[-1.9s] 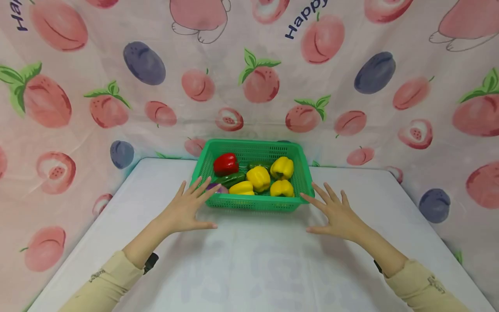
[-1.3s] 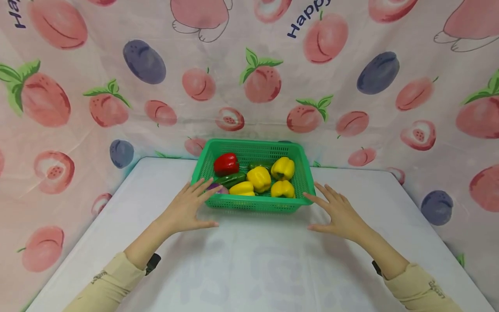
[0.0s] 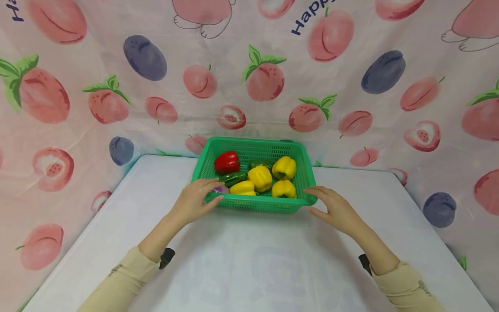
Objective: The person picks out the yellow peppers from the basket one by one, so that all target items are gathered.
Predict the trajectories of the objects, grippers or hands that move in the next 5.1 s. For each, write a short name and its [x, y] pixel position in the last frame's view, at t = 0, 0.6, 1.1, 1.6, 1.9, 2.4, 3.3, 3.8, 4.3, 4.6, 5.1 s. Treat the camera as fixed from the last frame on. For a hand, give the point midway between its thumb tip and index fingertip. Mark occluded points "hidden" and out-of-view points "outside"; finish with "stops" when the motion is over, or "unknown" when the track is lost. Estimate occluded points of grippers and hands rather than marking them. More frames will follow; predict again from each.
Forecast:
left hand: [225, 191] [224, 180] [222, 170] stops
right hand: [307, 200] [301, 197] [299, 194] [296, 191] [293, 189] [290, 189] [286, 191] [285, 190] [283, 186] [282, 188] [279, 189]

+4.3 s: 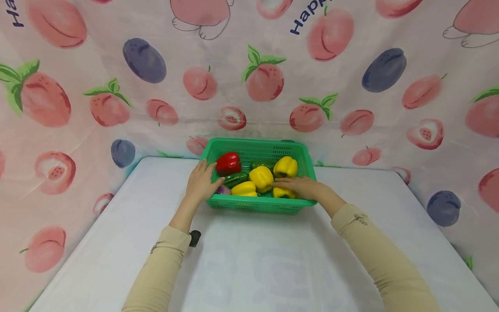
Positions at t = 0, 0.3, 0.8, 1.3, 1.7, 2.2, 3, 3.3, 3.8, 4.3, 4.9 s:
yellow bell pepper: [285, 192] [284, 191] [282, 189] [282, 183] [283, 181] [285, 173] [293, 177] [301, 181] [317, 187] [327, 185] [335, 183]
right hand: [284, 187] [283, 188] [280, 190] [282, 184] [283, 180] [285, 173] [292, 175] [300, 179] [316, 185] [331, 183] [341, 181]

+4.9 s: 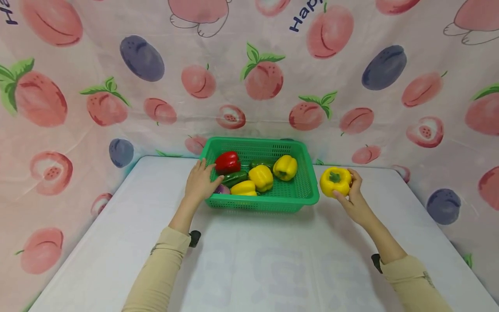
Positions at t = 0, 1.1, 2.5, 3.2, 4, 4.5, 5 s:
yellow bell pepper: [335, 182] [331, 175] [326, 175] stops
right hand: [341, 180] [336, 169] [328, 168] [326, 169] [326, 166] [326, 163] [319, 157]

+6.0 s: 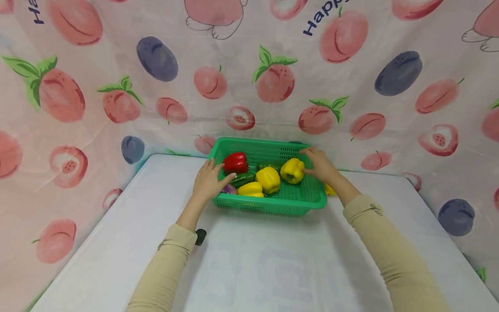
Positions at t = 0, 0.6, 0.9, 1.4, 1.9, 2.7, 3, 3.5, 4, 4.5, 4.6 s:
yellow bell pepper: [292, 171] [292, 171] [292, 171] [292, 172] [292, 172] [289, 164] [291, 159] [293, 158] [296, 158] [299, 158] [300, 159]
right hand: [301, 162] [296, 171] [295, 171] [294, 172] [293, 171] [292, 165] [295, 160] [294, 158] [298, 159] [301, 160] [302, 161]

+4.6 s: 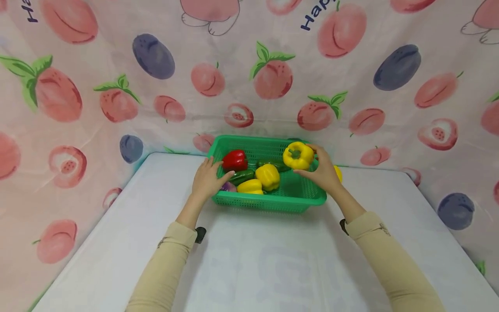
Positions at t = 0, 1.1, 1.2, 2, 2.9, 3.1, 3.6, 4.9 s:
yellow bell pepper: [299, 156] [324, 173] [328, 175] [359, 185] [362, 183] [362, 182] [361, 180] [355, 180]
right hand: [301, 158] [330, 176] [334, 179] [363, 188] [367, 180] [366, 178] [367, 172] [359, 176]

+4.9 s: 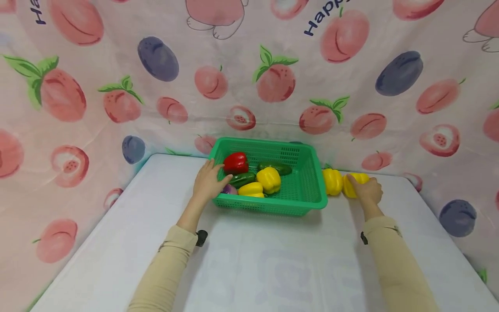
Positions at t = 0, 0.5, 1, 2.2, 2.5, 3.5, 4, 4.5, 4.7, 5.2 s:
right hand: [360, 180] [360, 180] [360, 181] [363, 174] [362, 170] [333, 154] [313, 156] [288, 155] [278, 154] [266, 155]

